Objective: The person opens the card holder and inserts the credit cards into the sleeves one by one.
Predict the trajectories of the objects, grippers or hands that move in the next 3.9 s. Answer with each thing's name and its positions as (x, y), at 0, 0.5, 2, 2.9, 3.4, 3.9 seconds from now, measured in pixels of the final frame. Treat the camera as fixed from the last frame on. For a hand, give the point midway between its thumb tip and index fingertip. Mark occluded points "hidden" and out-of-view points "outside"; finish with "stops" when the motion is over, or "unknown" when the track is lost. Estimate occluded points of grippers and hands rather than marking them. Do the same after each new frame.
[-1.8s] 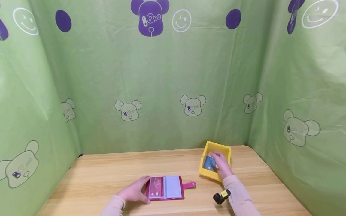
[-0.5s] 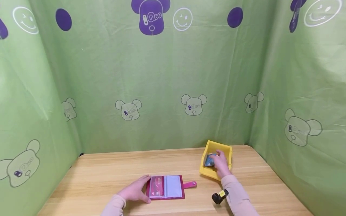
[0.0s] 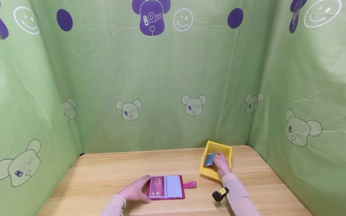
blue VIP card: (211, 160) (211, 159) (204, 155) (177, 168) (173, 174) (170, 171)
right hand: (223, 156) (224, 156) (218, 154) (191, 165) (187, 170) (188, 168)

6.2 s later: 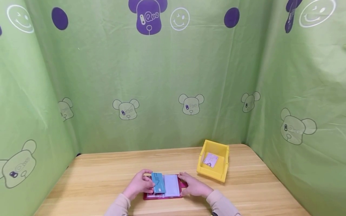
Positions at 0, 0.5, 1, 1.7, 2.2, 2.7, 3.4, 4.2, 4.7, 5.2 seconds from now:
blue VIP card: (158, 183) (159, 185) (159, 185) (160, 184) (164, 184) (169, 185) (171, 185) (172, 180) (161, 183) (156, 186)
left hand: (162, 177) (162, 178) (163, 179) (163, 178) (167, 180) (172, 181) (173, 180) (183, 180) (169, 179) (161, 183)

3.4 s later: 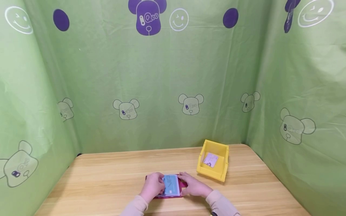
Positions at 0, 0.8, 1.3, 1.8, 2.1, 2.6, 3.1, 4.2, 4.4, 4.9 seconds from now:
blue VIP card: (170, 185) (172, 180) (160, 182) (156, 185) stops
left hand: (172, 180) (182, 180) (168, 178) (160, 183) (159, 183) (158, 178) (157, 186) stops
right hand: (187, 184) (187, 184) (187, 184) (186, 184) (186, 184) (187, 184) (187, 183) (219, 144) (219, 146) (220, 148)

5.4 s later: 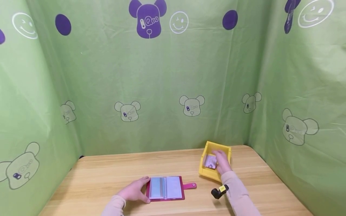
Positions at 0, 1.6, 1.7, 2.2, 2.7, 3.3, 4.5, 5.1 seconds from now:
pale lavender printed card: (211, 161) (211, 152) (210, 152) (199, 158) (181, 173) (172, 183) (164, 185) (163, 185)
right hand: (222, 150) (224, 152) (223, 152) (212, 157) (193, 168) (183, 177) (175, 179) (175, 178)

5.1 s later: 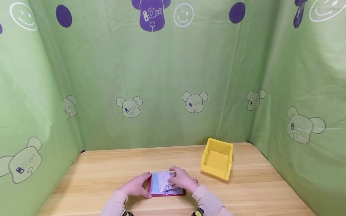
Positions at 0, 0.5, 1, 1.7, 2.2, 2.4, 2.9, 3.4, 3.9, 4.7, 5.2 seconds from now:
magenta card holder: (166, 186) (166, 186) (166, 186) (166, 186) (166, 186) (166, 186) (166, 186) (168, 183) (175, 182) (176, 183) (175, 185)
right hand: (177, 174) (176, 175) (171, 177) (172, 175) (182, 172) (186, 174) (190, 183) (190, 182) (190, 182) (196, 179) (186, 178)

